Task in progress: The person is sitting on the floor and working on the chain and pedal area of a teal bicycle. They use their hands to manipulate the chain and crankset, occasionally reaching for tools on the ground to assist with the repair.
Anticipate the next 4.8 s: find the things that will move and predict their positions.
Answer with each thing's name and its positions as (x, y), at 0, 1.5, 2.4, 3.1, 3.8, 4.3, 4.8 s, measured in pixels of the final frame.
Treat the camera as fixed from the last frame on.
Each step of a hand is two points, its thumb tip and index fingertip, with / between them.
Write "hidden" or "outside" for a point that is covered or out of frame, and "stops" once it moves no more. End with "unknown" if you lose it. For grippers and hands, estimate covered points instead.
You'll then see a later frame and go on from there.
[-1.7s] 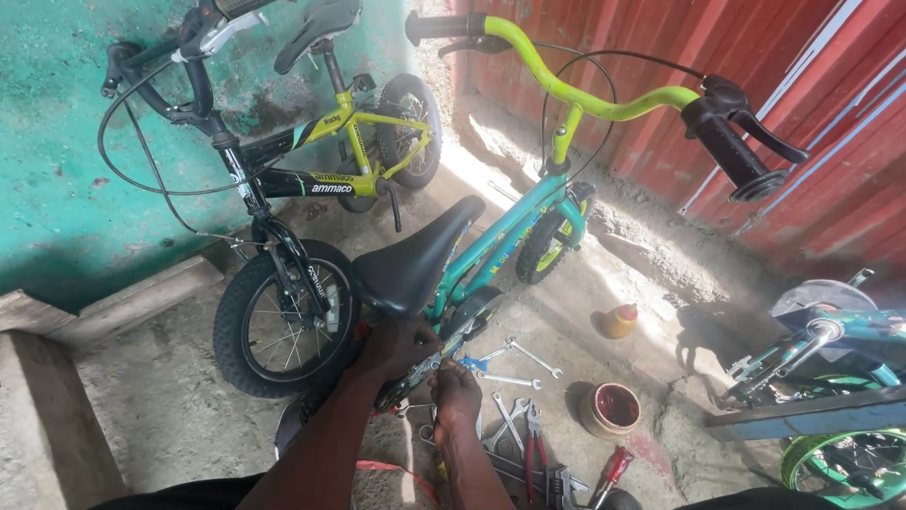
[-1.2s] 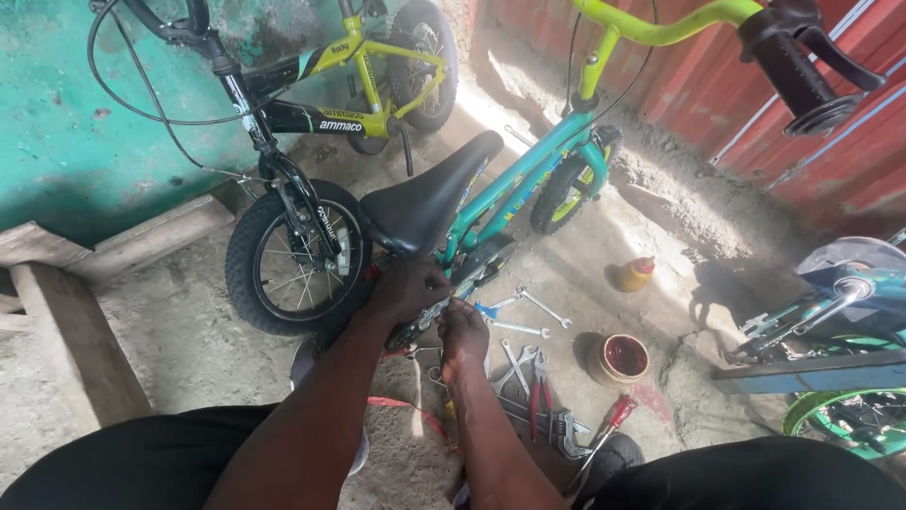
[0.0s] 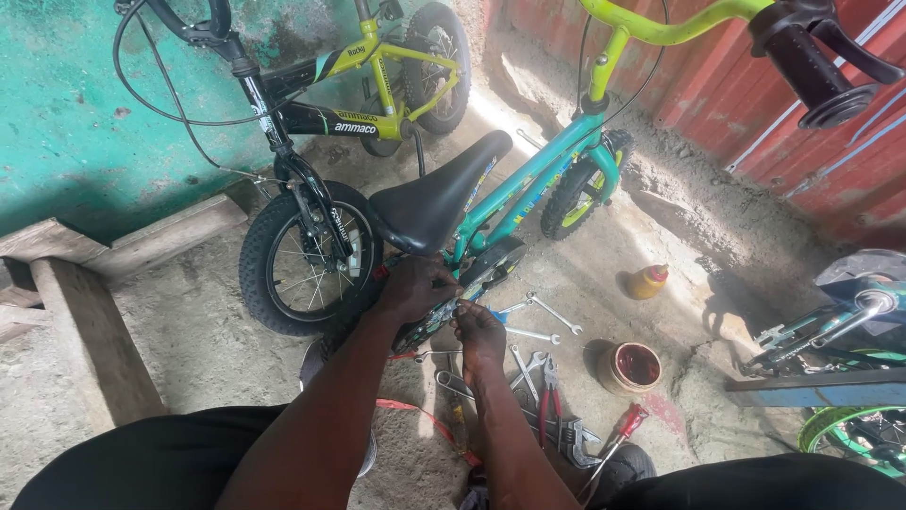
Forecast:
right hand: (461, 313)/(459, 305) (462, 307)/(458, 302) (455, 307)/(457, 299) (461, 301)/(455, 299) (460, 301)/(457, 300) (470, 309)/(469, 301) (455, 293)/(453, 295)

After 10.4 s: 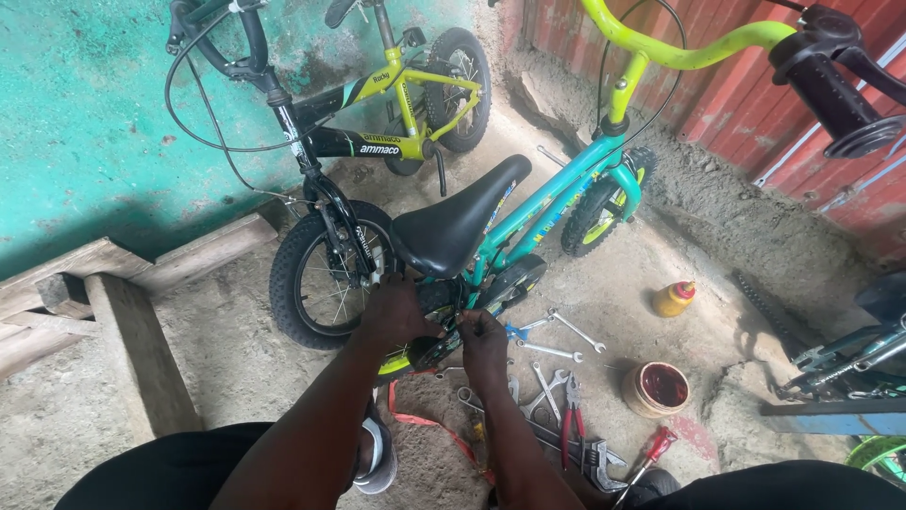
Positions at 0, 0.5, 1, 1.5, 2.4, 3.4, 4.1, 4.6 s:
left hand: (445, 331)/(405, 284) (449, 333)/(407, 284) (456, 322)/(409, 281) (457, 322)/(426, 307) (463, 310)/(427, 281) (461, 306)/(426, 275) (459, 306)/(420, 279) (458, 305)/(419, 279)

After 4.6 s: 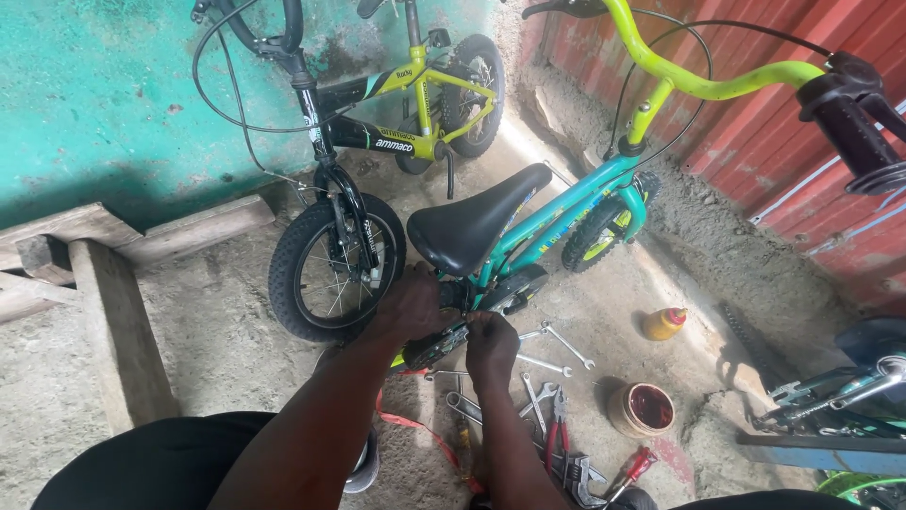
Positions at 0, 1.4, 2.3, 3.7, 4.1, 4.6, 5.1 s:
right hand: (474, 316)/(471, 320) (492, 318)/(492, 316) (483, 313)/(481, 311) (471, 315)/(471, 322) (471, 313)/(476, 308) (470, 314)/(474, 317) (479, 317)/(479, 310)

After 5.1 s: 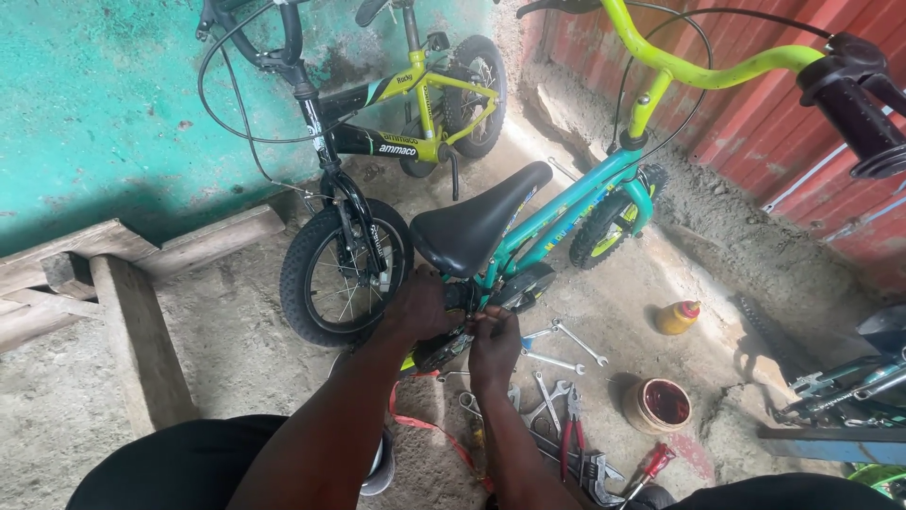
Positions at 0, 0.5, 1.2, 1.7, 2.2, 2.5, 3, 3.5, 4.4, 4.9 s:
left hand: (467, 312)/(429, 279) (464, 314)/(430, 279) (455, 295)/(439, 267) (401, 271)/(412, 263) (434, 297)/(440, 281) (451, 315)/(449, 308) (462, 322)/(462, 318) stops

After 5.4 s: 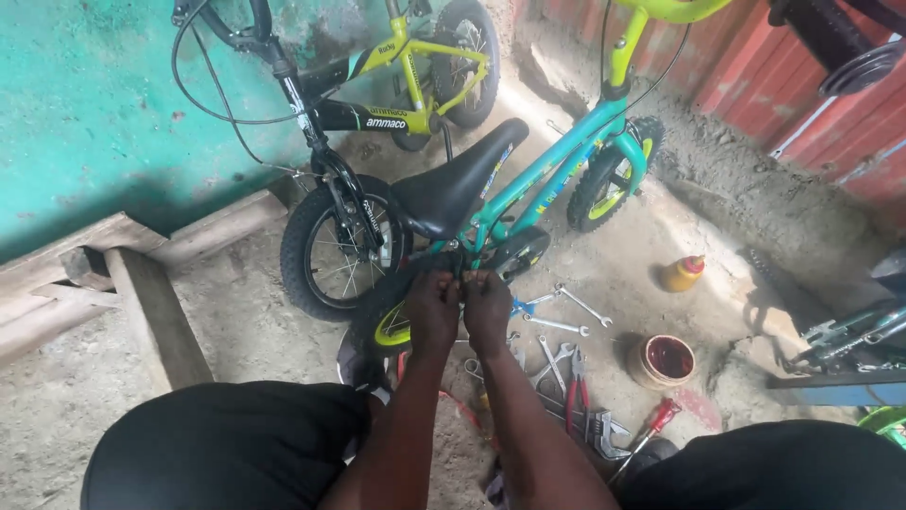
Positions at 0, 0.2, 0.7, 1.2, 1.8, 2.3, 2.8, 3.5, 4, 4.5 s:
left hand: (457, 284)/(452, 282) (454, 284)/(453, 284) (455, 285)/(455, 285) (457, 287)/(454, 292) (453, 283)/(451, 284) (460, 246)/(456, 252) (519, 293)/(515, 297) (514, 269)/(503, 269) (494, 300)/(487, 303) (440, 299)/(414, 251)

